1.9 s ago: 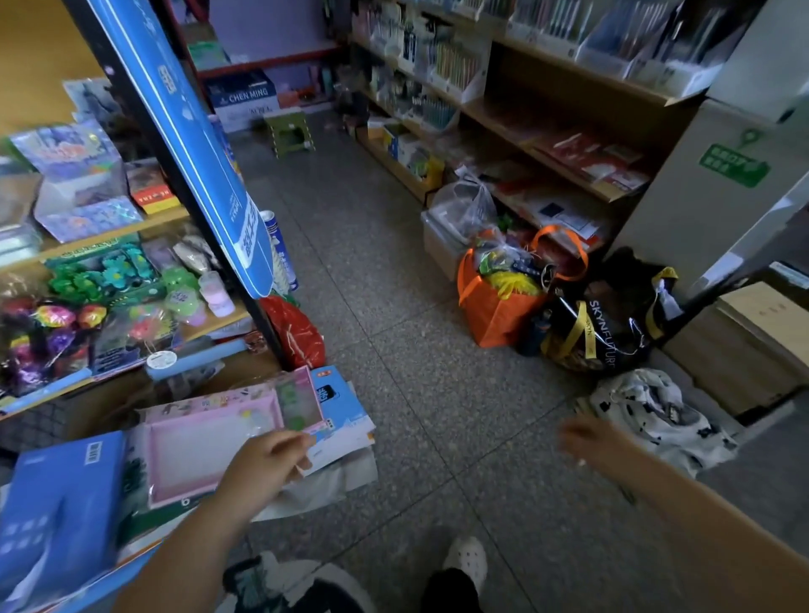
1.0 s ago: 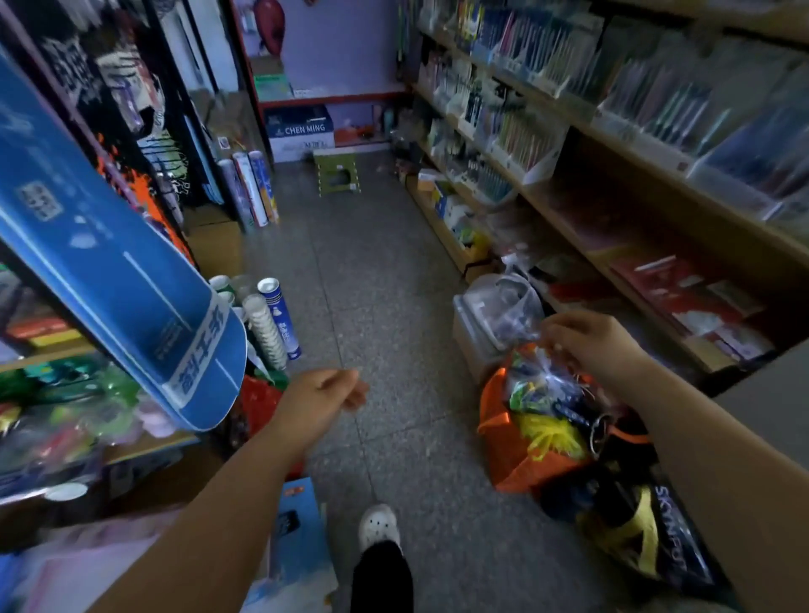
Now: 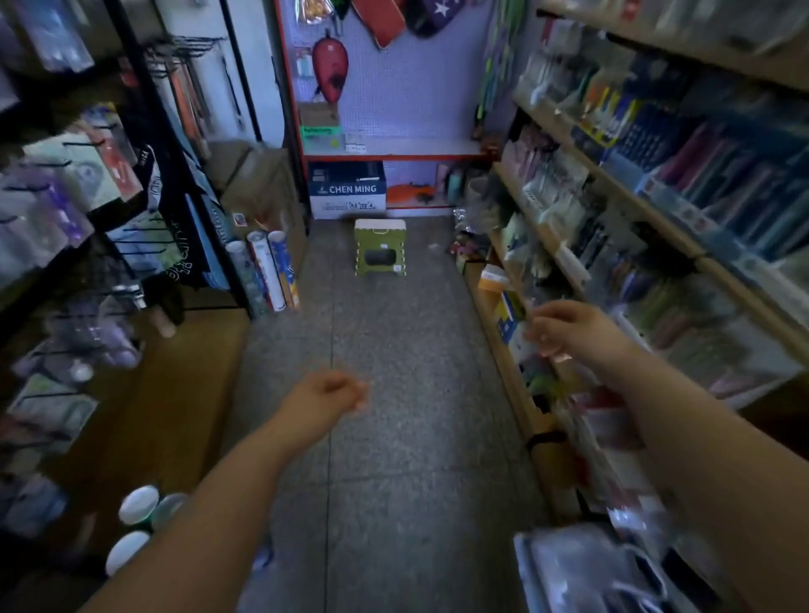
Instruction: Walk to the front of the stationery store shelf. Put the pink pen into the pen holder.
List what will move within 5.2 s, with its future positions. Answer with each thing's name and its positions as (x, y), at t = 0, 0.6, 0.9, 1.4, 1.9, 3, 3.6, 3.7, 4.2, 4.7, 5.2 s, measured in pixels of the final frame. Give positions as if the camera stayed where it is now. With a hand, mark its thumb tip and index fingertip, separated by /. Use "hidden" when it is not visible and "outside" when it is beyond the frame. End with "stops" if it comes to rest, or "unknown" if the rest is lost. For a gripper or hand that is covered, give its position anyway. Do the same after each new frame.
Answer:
pink pen with clear cap: hidden hidden hidden hidden (576, 10) (576, 10) outside outside outside outside outside
left hand: (365, 376)/(374, 391) (353, 173)/(356, 180) (377, 131)/(380, 132) (406, 76)/(408, 80) (481, 34)/(478, 33) (536, 4)/(552, 10) outside outside outside outside outside
right hand: (529, 317)/(525, 319) (437, 153)/(436, 159) (442, 114)/(440, 119) (453, 71)/(452, 75) (505, 18)/(504, 21) (553, 17)/(566, 4) outside outside outside outside outside

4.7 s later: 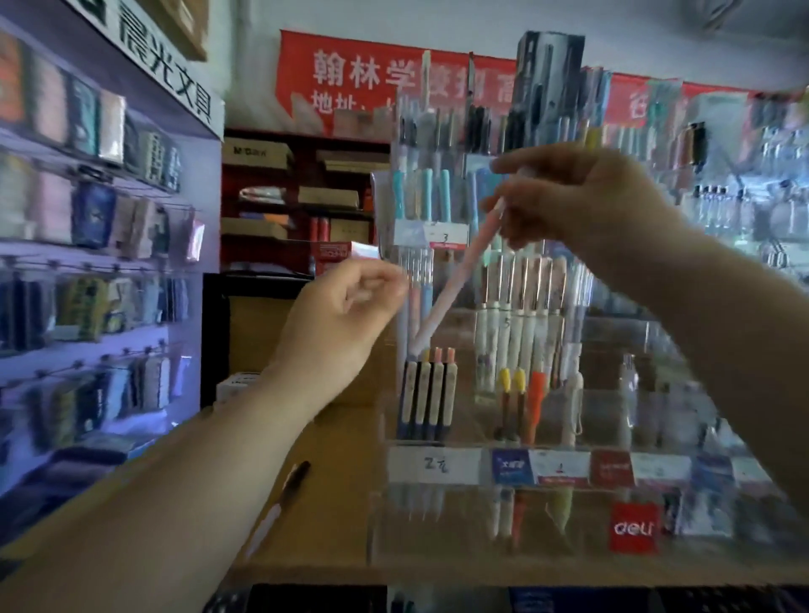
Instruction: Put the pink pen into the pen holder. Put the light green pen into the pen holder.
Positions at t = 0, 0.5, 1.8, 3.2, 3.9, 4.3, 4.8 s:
pink pen with clear cap: (460, 274) (501, 185) (441, 295) (440, 317) (442, 310) stops
light green pen: (146, 502) (146, 502) (146, 502) (146, 502) (146, 502) (153, 494) (151, 474)
left hand: (407, 285)/(418, 276) (413, 304)/(402, 252) (412, 309)/(397, 251) (412, 312)/(396, 252) (173, 425)/(197, 410) (144, 508)/(127, 519) (113, 474)/(126, 476)
right hand: (495, 190)/(487, 173) (541, 96)/(537, 83) (432, 234)/(431, 239) (430, 269)/(417, 258) (375, 231)/(353, 206) (208, 466)/(191, 441) (169, 502)/(169, 499)

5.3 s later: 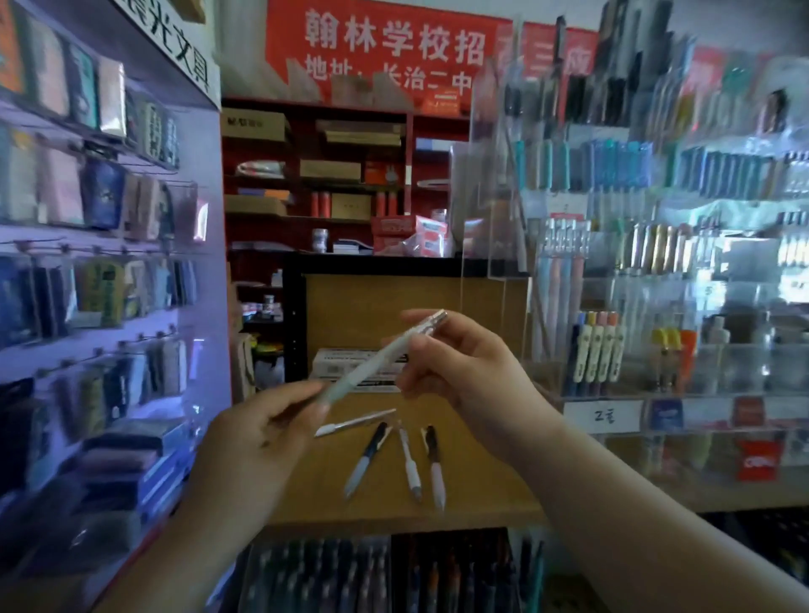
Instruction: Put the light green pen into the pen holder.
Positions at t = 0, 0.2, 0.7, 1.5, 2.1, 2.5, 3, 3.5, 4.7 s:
light green pen: (377, 361) (508, 314) outside outside outside outside outside outside outside
left hand: (322, 398)/(333, 381) (425, 377)/(447, 386) (737, 275)/(782, 274) (713, 241)/(695, 208) (748, 237)/(733, 221) (741, 239)/(733, 223) (740, 240)/(736, 224) (741, 241)/(737, 223) (729, 251)/(726, 245)
right hand: (402, 338)/(393, 321) (492, 284)/(492, 292) outside outside outside (780, 186)/(756, 162) (777, 202)/(751, 198) (766, 236)/(766, 233) (759, 171)/(745, 169)

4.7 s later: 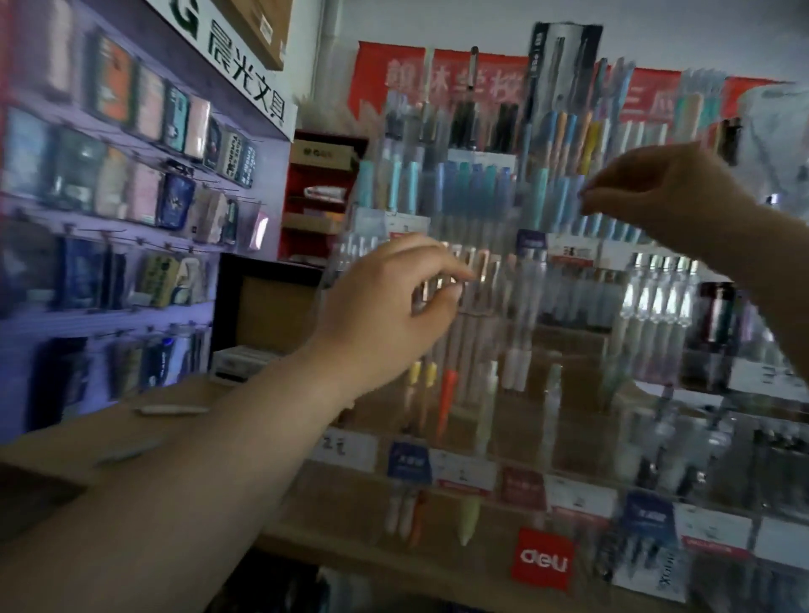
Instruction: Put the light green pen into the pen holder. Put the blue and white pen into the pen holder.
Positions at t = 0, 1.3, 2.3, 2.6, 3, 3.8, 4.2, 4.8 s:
blue and white pen: (133, 452) (136, 404) (401, 249) (435, 273) (374, 338) (361, 358) (358, 363) (353, 367)
left hand: (459, 280)/(473, 274) (81, 402)/(94, 398) (285, 346)/(304, 298) (353, 340)/(372, 307) (345, 341)/(350, 334) (344, 343)/(343, 335) (344, 343)/(348, 337) (343, 343)/(351, 337)
right hand: (574, 198)/(567, 196) (188, 392)/(199, 374) (440, 172)/(423, 184) (470, 211)/(455, 216) (394, 298)/(377, 296) (379, 331)/(364, 322) (374, 333)/(355, 325) (356, 323)/(344, 318)

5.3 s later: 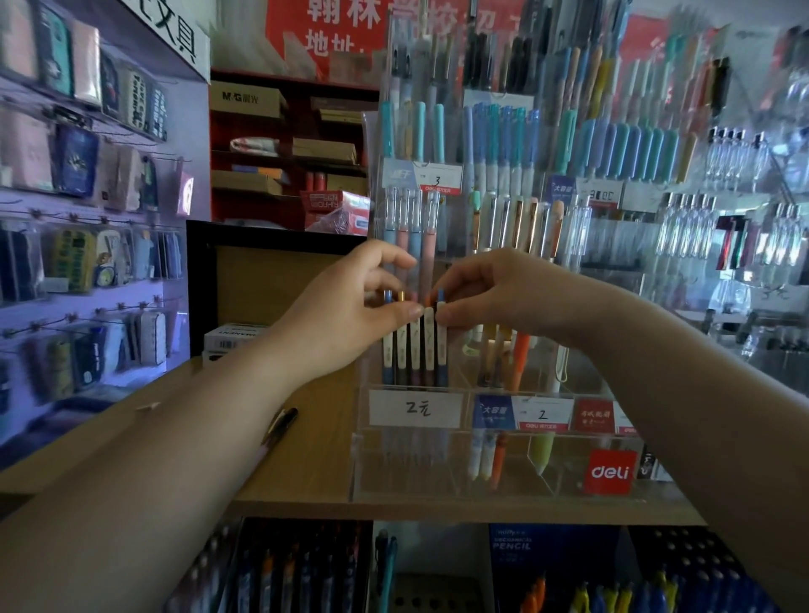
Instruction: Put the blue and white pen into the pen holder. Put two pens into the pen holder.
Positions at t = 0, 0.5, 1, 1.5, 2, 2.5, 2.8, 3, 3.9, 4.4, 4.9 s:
purple and pink pen with white clip: (274, 436) (274, 436) (274, 436) (275, 451) (319, 451) (247, 393) (336, 287) (499, 225) (467, 316) (459, 320) (459, 320)
left hand: (431, 307)/(429, 262) (423, 305)/(424, 268) (177, 425)/(173, 433) (123, 466)/(147, 478) (124, 474)/(144, 482) (159, 447)/(163, 455) (269, 385)/(291, 384) (381, 321)/(397, 280) (459, 323)/(464, 287) (450, 319)/(459, 283) (446, 319)/(455, 282)
right hand: (429, 318)/(423, 313) (429, 304)/(421, 275) (219, 386)/(196, 375) (258, 418)/(275, 414) (273, 433)/(298, 416) (224, 384)/(207, 369) (316, 270)/(322, 249) (501, 188)/(505, 141) (453, 313)/(458, 283) (447, 322)/(435, 294) (450, 325)/(429, 295)

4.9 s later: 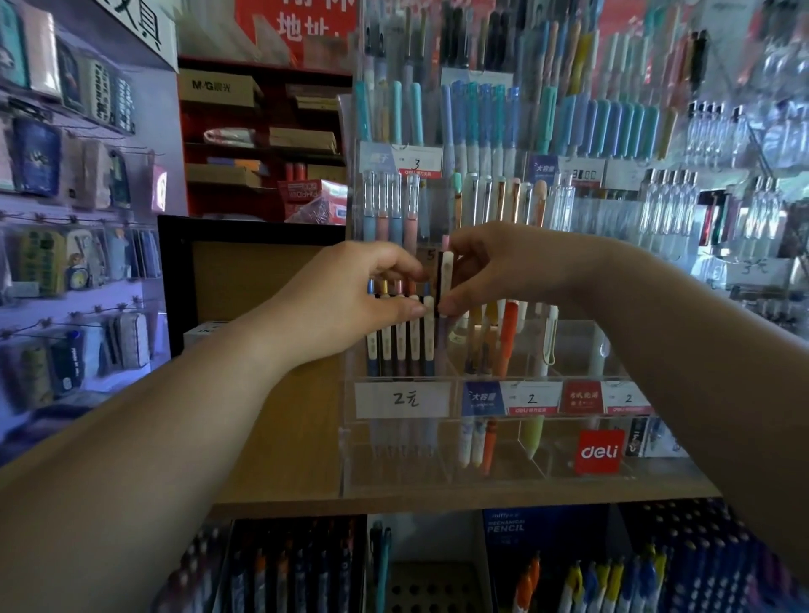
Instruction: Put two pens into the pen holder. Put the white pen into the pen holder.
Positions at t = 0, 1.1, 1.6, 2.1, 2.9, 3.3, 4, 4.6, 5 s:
purple and pink pen with white clip: (444, 307) (444, 304) (443, 333) (446, 299) (441, 351) (443, 352) (432, 348) (448, 342) (448, 342)
left hand: (430, 306)/(438, 268) (434, 308)/(442, 286) (434, 311)/(425, 275) (435, 309)/(419, 274) (428, 310)/(416, 278) (427, 314)/(420, 277) (396, 310)/(394, 251) (114, 458)/(136, 451) (79, 466)/(124, 465)
right hand: (435, 312)/(412, 283) (423, 279)/(410, 289) (423, 297)/(424, 303) (441, 255)/(446, 261) (418, 310)/(426, 312) (429, 324)/(427, 305) (427, 311)/(420, 289) (205, 429)/(168, 412) (213, 457)/(182, 446)

